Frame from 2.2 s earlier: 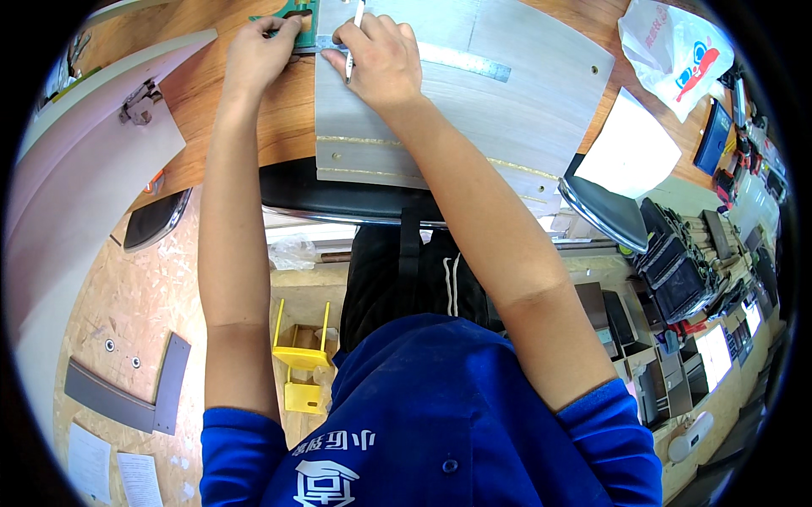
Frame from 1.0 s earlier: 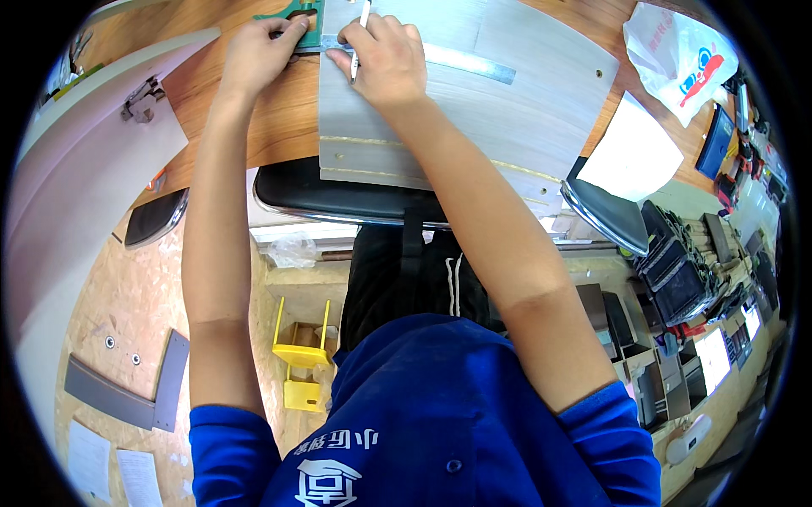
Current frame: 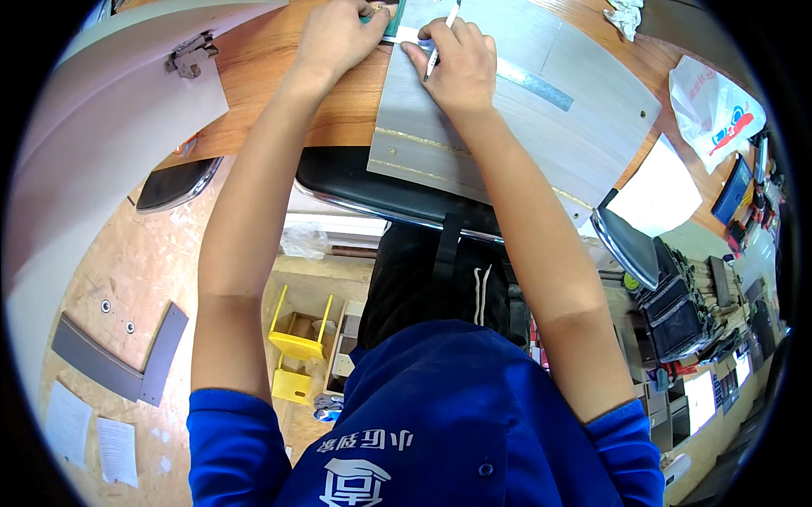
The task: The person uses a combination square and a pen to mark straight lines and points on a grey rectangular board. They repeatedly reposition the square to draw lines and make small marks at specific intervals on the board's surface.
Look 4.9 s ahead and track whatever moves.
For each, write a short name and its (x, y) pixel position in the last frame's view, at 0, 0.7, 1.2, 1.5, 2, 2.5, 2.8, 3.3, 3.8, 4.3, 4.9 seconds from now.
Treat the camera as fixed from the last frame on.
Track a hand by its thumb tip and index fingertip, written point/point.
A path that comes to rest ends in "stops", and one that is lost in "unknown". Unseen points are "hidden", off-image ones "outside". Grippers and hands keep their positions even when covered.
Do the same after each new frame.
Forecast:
white pen with black tip: (440, 41) (437, 42) (430, 41) (428, 40) (425, 37) (419, 37) (421, 40) (422, 41) (431, 47) (557, 118) (554, 130)
left hand: (387, 9)/(369, 21) (380, 4)/(359, 17) (382, 9)/(359, 20) (377, 8)/(357, 20) (376, 7)/(357, 21) (372, 12)/(352, 24) (368, 12)/(352, 23) (371, 12)/(354, 23) (373, 12)/(358, 23) (372, 17)/(358, 24) (391, 54)/(379, 19)
right hand: (405, 49)/(420, 40) (403, 48)/(418, 39) (399, 50)/(414, 40) (397, 51)/(414, 42) (398, 52)/(412, 41) (394, 53)/(409, 43) (396, 53)/(411, 44) (403, 53)/(414, 44) (417, 58)/(422, 49) (538, 115)/(543, 109) (539, 131)/(547, 123)

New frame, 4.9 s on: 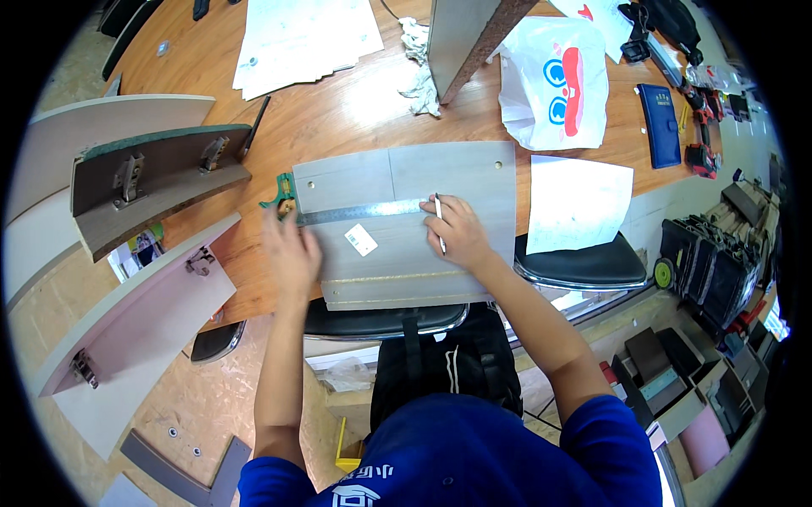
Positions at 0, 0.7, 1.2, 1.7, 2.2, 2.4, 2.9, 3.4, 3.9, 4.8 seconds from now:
combination square with green head and steel ruler: (312, 218) (307, 210) (350, 160) (370, 161) (382, 161) stops
white pen with black tip: (440, 224) (439, 229) (439, 226) (438, 227) (438, 227) (438, 226) (438, 226) (438, 226) (437, 226) (409, 165)
left hand: (310, 231)/(293, 212) (277, 199)/(276, 199) (347, 128)/(341, 116) (367, 156)/(357, 128) (380, 172)/(384, 128) (378, 173)/(384, 131) (380, 175)/(381, 140) (380, 173)/(383, 139) unknown
right hand: (431, 231)/(430, 223) (431, 235)/(428, 229) (432, 233)/(429, 225) (430, 233)/(428, 227) (430, 233)/(428, 225) (430, 232)/(428, 226) (429, 232)/(427, 225) (429, 232)/(428, 225) (429, 232)/(428, 226) (397, 164)/(404, 161)

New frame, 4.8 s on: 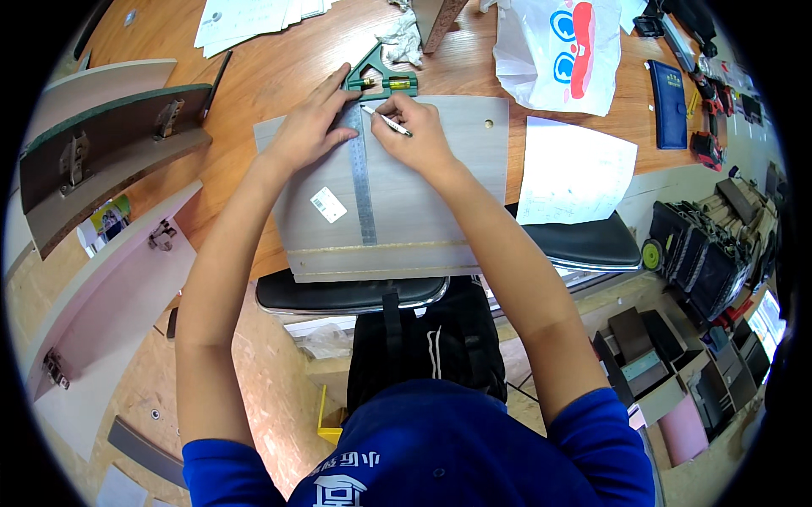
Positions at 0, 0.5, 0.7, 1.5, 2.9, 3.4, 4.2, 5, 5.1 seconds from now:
white pen with black tip: (387, 120) (388, 119) (389, 118) (394, 124) (394, 176) (391, 140) (389, 132) stops
right hand: (373, 119)/(381, 116) (374, 116)/(383, 113) (375, 116)/(383, 114) (378, 128)/(384, 130) (382, 173)/(387, 169) (378, 143)/(382, 137) (377, 140)/(384, 140) (373, 137)/(382, 137) (376, 135)/(383, 133)

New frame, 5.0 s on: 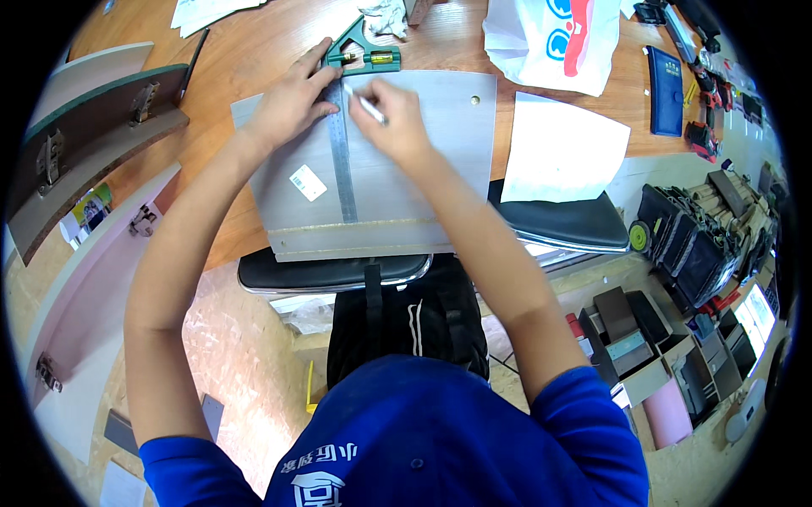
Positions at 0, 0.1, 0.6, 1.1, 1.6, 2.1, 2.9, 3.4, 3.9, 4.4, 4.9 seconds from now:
combination square with green head and steel ruler: (335, 94) (334, 94) (335, 99) (273, 167) (270, 161) (263, 157) stops
white pen with black tip: (367, 105) (367, 101) (408, 197) (396, 175) (401, 153) (398, 148) stops
left hand: (332, 108)/(335, 75) (331, 106)/(333, 75) (341, 83)/(321, 68) (254, 153)/(226, 160) (255, 151)/(234, 164) (248, 154)/(236, 165) (270, 159)/(239, 159) (349, 180)/(336, 149) (351, 178)/(338, 146) (359, 173)/(346, 141) unknown
right hand: (353, 112)/(362, 111) (356, 110)/(363, 107) (388, 205)/(385, 185) (378, 184)/(374, 170) (382, 160)/(378, 152) (379, 155)/(374, 148) stops

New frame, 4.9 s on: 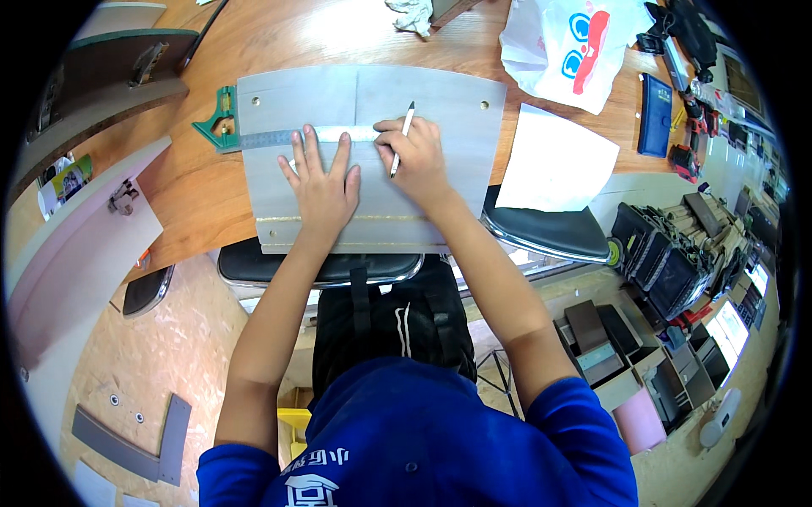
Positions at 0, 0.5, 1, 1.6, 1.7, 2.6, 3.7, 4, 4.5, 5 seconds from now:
white pen with black tip: (401, 139) (404, 138) (408, 103) (390, 134) stops
right hand: (381, 148)/(382, 142) (380, 146)/(383, 140) (383, 101)/(380, 86) (374, 142)/(370, 136) stops

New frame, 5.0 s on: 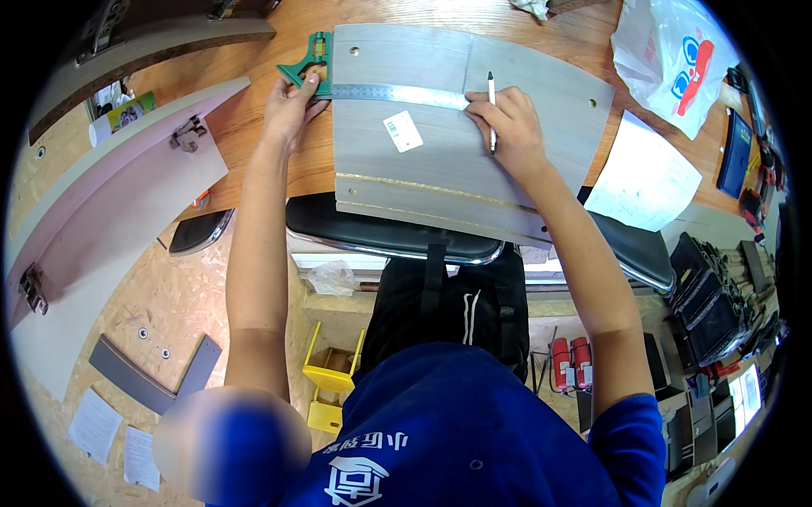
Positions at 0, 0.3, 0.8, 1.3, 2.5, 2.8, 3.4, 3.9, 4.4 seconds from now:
white pen with black tip: (492, 113) (491, 113) (490, 112) (492, 113) (502, 115) (505, 115) (510, 114) (505, 115) (501, 117)
left hand: (316, 75)/(307, 75) (315, 75)/(307, 75) (314, 75)/(306, 75) (313, 71)/(310, 73) (321, 69)/(315, 68) (320, 73)/(320, 71) (323, 71)/(322, 70) (322, 67)/(323, 69) (327, 80)/(308, 75)

